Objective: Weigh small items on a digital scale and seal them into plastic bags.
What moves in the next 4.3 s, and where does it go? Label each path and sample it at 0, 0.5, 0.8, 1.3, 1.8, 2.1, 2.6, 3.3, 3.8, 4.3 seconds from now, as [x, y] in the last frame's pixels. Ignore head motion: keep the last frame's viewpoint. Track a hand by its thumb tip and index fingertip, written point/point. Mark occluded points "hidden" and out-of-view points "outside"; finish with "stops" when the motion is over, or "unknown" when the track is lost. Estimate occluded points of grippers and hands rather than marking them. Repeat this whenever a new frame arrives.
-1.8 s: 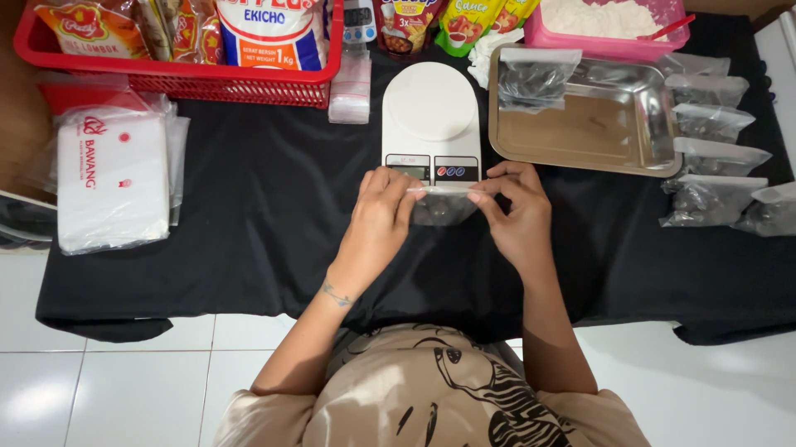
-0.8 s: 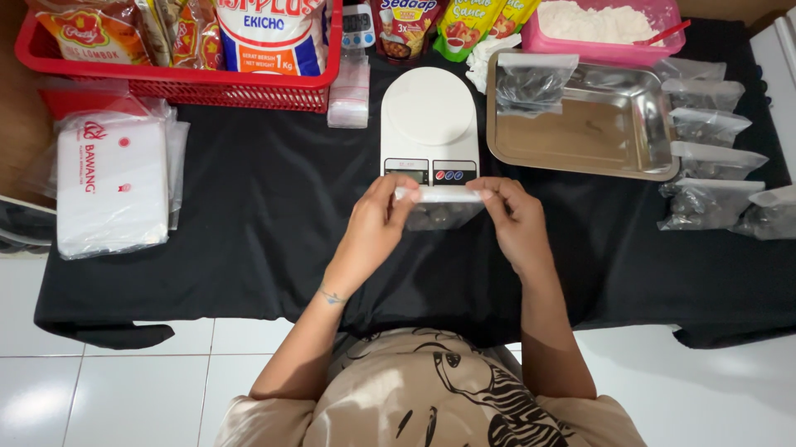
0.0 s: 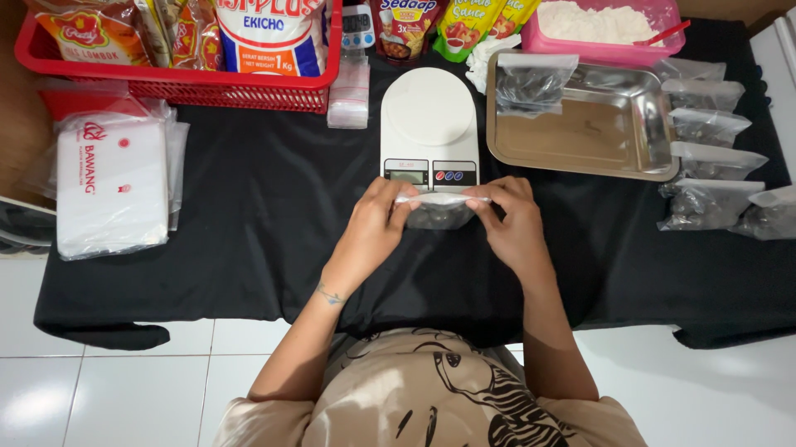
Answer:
clear plastic bag of dark items: [440, 211] [439, 210] [443, 204] [484, 180] [545, 107] [555, 90] [545, 93] [539, 96] stops
left hand: [416, 203]/[416, 192] [415, 196]/[410, 192] [416, 191]/[409, 190] [457, 158]/[453, 159] [518, 74]/[514, 85] [529, 56]/[523, 65] [520, 60]/[515, 65] [512, 64]/[507, 56] [511, 64]/[498, 65] [506, 49]/[503, 50]
right hand: [468, 202]/[465, 194] [468, 193]/[473, 194] [480, 185]/[478, 186] [539, 155]/[534, 160] [602, 83]/[592, 99] [605, 65]/[595, 80] [589, 66]/[579, 85] [579, 67]/[574, 85] [579, 67]/[574, 89] [599, 61]/[586, 72]

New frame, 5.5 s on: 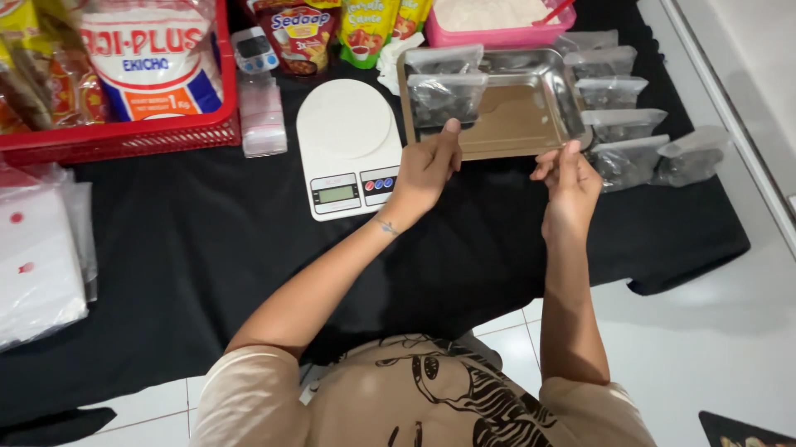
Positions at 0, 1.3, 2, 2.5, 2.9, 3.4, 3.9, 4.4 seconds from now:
clear plastic bag of dark items: [690, 158] [690, 158] [693, 146] [709, 146] [693, 135] [572, 136] [445, 158] [395, 199]
left hand: [451, 122]/[458, 170] [667, 145]/[697, 102] [665, 134]/[690, 127] [672, 132]/[716, 121] [662, 110]/[709, 104] [544, 114]/[577, 103] [402, 145]/[428, 129] [348, 194]/[369, 174]
right hand: [579, 143]/[543, 158] [791, 119]/[775, 123] [742, 111]/[736, 110] [773, 112]/[780, 107] [787, 97]/outside [654, 105]/[666, 82] [499, 133]/[510, 102] [431, 180]/[440, 150]

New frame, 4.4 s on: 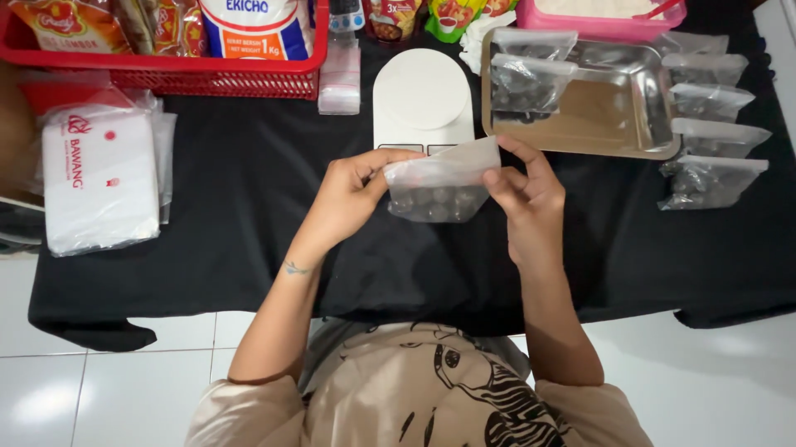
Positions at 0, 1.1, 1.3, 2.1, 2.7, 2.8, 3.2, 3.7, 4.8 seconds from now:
clear plastic bag of dark items: [440, 185] [442, 201] [439, 202] [437, 206] [436, 210] stops
left hand: [397, 171]/[423, 154] [399, 190]/[388, 178] [397, 193]/[393, 186] [409, 211]/[410, 187] [405, 213]/[408, 194] [405, 214]/[408, 194] [406, 212]/[409, 190] [399, 208]/[407, 198] [408, 216]/[401, 200]
right hand: [487, 171]/[501, 140] [484, 183]/[504, 154] [473, 192]/[502, 149] [467, 199]/[475, 174] [468, 211]/[479, 189] [469, 210]/[477, 190] [473, 207]/[481, 190] [479, 200]/[478, 194] [474, 203]/[470, 190]

